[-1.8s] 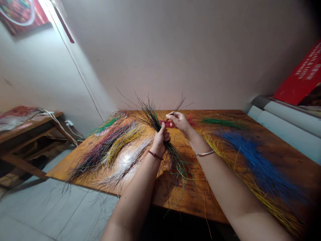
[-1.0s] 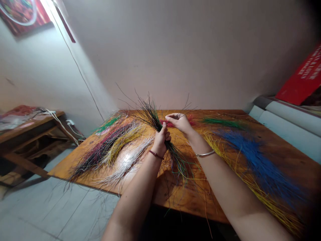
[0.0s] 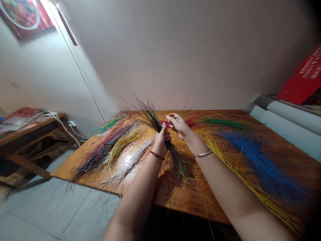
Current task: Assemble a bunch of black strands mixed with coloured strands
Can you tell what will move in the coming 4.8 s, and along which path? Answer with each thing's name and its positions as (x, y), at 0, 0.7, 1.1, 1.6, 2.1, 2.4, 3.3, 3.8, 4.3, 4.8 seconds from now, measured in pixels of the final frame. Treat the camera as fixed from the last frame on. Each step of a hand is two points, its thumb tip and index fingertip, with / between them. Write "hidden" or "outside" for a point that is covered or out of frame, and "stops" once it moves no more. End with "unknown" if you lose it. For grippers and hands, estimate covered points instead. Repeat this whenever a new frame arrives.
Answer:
bunch of black and coloured strands: (160, 130) (161, 131) (163, 131) (164, 130) (164, 130) (163, 131) (130, 95) (96, 101) (114, 95) (167, 106)
small bunch of dark brown strands: hidden (175, 120) (178, 117) (178, 120) (190, 113) (222, 101) (295, 81) (195, 107) (164, 158) (160, 165)
left hand: (167, 123)/(165, 130) (168, 123)/(167, 130) (169, 123)/(167, 132) (172, 125)/(170, 132) (170, 125)/(168, 131) (170, 126)/(167, 131) (137, 89)/(135, 96) (100, 92)/(99, 104) (123, 89)/(119, 95) (183, 104)/(172, 111)
right hand: (166, 116)/(169, 117) (166, 122)/(171, 127) (172, 117)/(178, 122) (169, 121)/(174, 126) (177, 113)/(186, 119) (200, 97)/(212, 108) (300, 61)/(280, 98) (201, 104)/(207, 116) (169, 155)/(170, 155) (215, 112)/(207, 103)

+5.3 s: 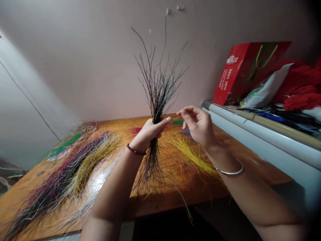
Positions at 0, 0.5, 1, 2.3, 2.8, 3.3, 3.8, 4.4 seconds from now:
bunch of black and coloured strands: (156, 119) (121, 105) (118, 104) (116, 106) (116, 108) (129, 110) (143, 115) (162, 125)
left hand: (173, 120)/(162, 127) (134, 102)/(132, 109) (129, 101)/(127, 108) (123, 101)/(123, 109) (124, 101)/(125, 110) (137, 102)/(139, 110) (155, 119)/(146, 123) (176, 132)/(164, 134)
right hand: (184, 111)/(181, 113) (176, 154)/(176, 157) (178, 166)/(178, 168) (206, 177)/(204, 172) (188, 181)/(182, 173) (192, 207)/(187, 206) (187, 180)/(185, 181) (181, 131)/(179, 130)

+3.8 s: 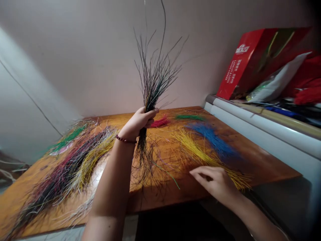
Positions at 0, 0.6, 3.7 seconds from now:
bunch of black and coloured strands: (149, 107) (170, 117) (154, 106)
left hand: (161, 112)/(152, 116) (185, 125)/(172, 127) (170, 113)/(160, 118)
right hand: (194, 175)/(191, 176) (190, 124)/(186, 123) (225, 122)/(226, 130)

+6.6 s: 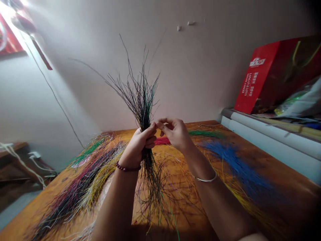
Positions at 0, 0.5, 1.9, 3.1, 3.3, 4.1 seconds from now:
bunch of black and coloured strands: (145, 127) (150, 128) (156, 127) (153, 129) stops
left hand: (158, 123)/(152, 133) (162, 125)/(156, 136) (161, 124)/(163, 134) (161, 123)/(157, 133) stops
right hand: (156, 123)/(154, 124) (175, 109)/(173, 109) (167, 115)/(164, 116) (167, 117)/(165, 121) (166, 118)/(165, 119) (164, 121)/(164, 125)

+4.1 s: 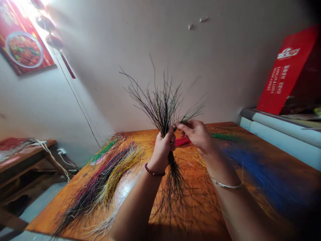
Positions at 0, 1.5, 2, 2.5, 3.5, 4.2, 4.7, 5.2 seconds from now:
right hand: (176, 124)/(176, 128) (199, 114)/(191, 105) (204, 111)/(193, 105) (196, 114)/(192, 103) (177, 123)/(177, 122) (178, 123)/(179, 122) (178, 121)/(176, 119) (183, 119)/(194, 111)

